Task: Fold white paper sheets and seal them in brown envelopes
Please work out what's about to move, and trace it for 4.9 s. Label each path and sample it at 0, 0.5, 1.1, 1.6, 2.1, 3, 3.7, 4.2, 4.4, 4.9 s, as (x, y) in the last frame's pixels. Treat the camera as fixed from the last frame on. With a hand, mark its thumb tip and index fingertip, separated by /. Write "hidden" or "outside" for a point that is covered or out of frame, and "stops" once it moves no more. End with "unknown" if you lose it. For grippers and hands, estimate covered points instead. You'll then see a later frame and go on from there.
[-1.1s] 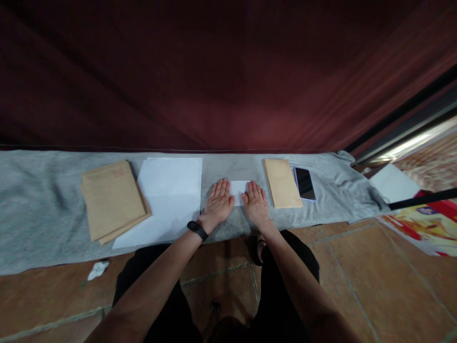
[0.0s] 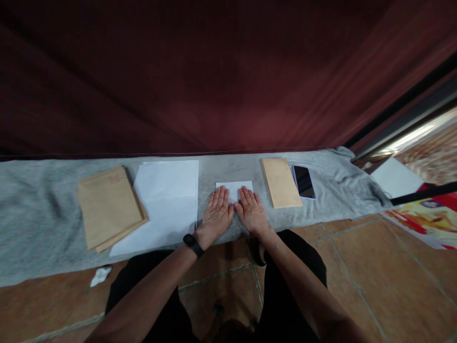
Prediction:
folded white paper: (234, 193) (234, 193) (234, 193) (234, 193) (234, 193) (233, 190) (233, 191) (236, 198) (236, 204) (234, 206)
left hand: (231, 208)/(228, 191) (224, 204)/(219, 188) (231, 214)/(232, 198) (227, 212)/(222, 195) (225, 208)/(215, 192) (222, 200)/(226, 198) (213, 191)/(217, 191) (214, 206)/(226, 203) (216, 211)/(228, 208) (223, 213)/(229, 202)
right hand: (237, 205)/(240, 191) (242, 204)/(248, 189) (237, 212)/(237, 197) (240, 213)/(243, 197) (243, 211)/(247, 195) (251, 198)/(245, 193) (252, 191)/(249, 189) (255, 200)/(250, 198) (259, 207)/(248, 204) (239, 208)/(232, 199)

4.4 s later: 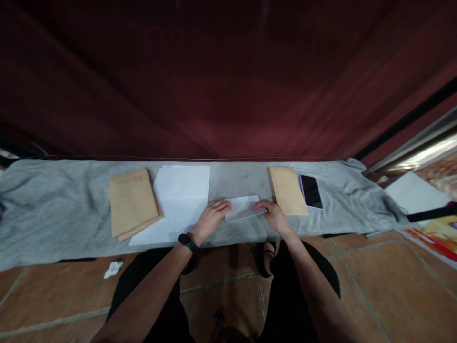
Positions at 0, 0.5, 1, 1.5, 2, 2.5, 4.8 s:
brown envelope: (133, 202) (133, 202) (133, 202) (133, 202) (133, 202) (133, 202) (149, 196)
left hand: (223, 214)/(234, 211) (230, 215)/(236, 206) (236, 218)/(234, 203) (233, 218)/(228, 203) (225, 220)/(220, 205) (139, 213)/(113, 210) (166, 212)/(160, 213)
right hand: (265, 212)/(254, 209) (245, 212)/(239, 202) (238, 215)/(239, 201) (245, 214)/(250, 199) (248, 214)/(254, 199) (249, 214)/(255, 199) (235, 218)/(234, 205)

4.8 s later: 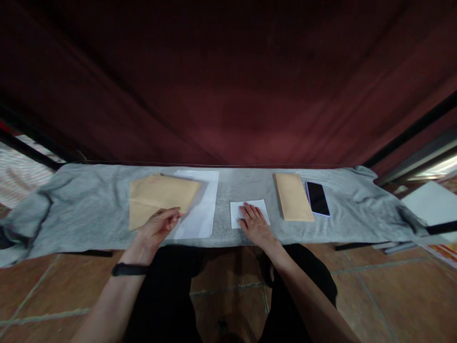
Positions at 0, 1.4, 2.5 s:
brown envelope: (166, 195) (220, 203) (225, 213)
left hand: (179, 211)/(174, 211) (236, 216)/(235, 189) (236, 231)/(242, 201)
right hand: (240, 221)/(240, 209) (249, 204)/(247, 204) (256, 213)/(254, 215)

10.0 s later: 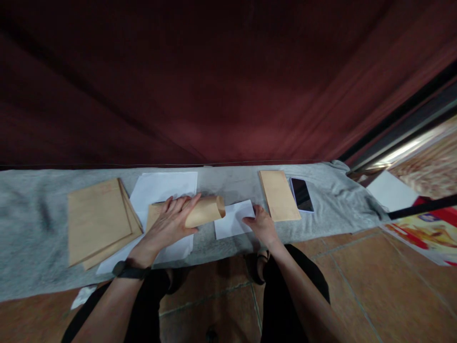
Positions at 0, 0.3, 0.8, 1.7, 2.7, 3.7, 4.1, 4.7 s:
folded white paper: (235, 219) (246, 206) (239, 205) (238, 208) hidden hidden hidden hidden
brown envelope: (186, 213) (185, 213) (185, 213) (191, 212) (202, 216) (208, 210) (228, 186) (226, 193)
left hand: (196, 226)/(199, 196) (196, 226)/(198, 195) (197, 227)/(198, 195) (202, 228)/(204, 196) (213, 233)/(217, 201) (214, 226)/(218, 199) (218, 209)/(206, 193) (225, 210)/(223, 205)
right hand: (246, 219)/(250, 212) (257, 206)/(258, 207) (257, 204)/(258, 208) (250, 208)/(251, 214) (233, 215)/(231, 221) (236, 212)/(236, 211) (250, 207)/(250, 205) unknown

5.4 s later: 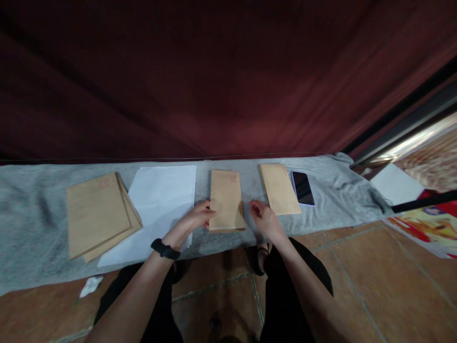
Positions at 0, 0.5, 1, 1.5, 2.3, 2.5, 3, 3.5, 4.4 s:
left hand: (220, 215)/(217, 211) (213, 212)/(208, 210) (227, 194)/(231, 185) (234, 184)/(237, 174) (236, 211)/(241, 197) (235, 217)/(241, 205) (232, 224)/(241, 216) (232, 208)/(235, 197) (231, 235)/(235, 214)
right hand: (250, 211)/(246, 207) (243, 210)/(236, 203) (242, 210)/(236, 203) (240, 211)/(236, 203) (248, 203)/(241, 199) (248, 203)/(241, 199) (247, 205)/(240, 202) (245, 205)/(239, 203) (234, 188)/(233, 177)

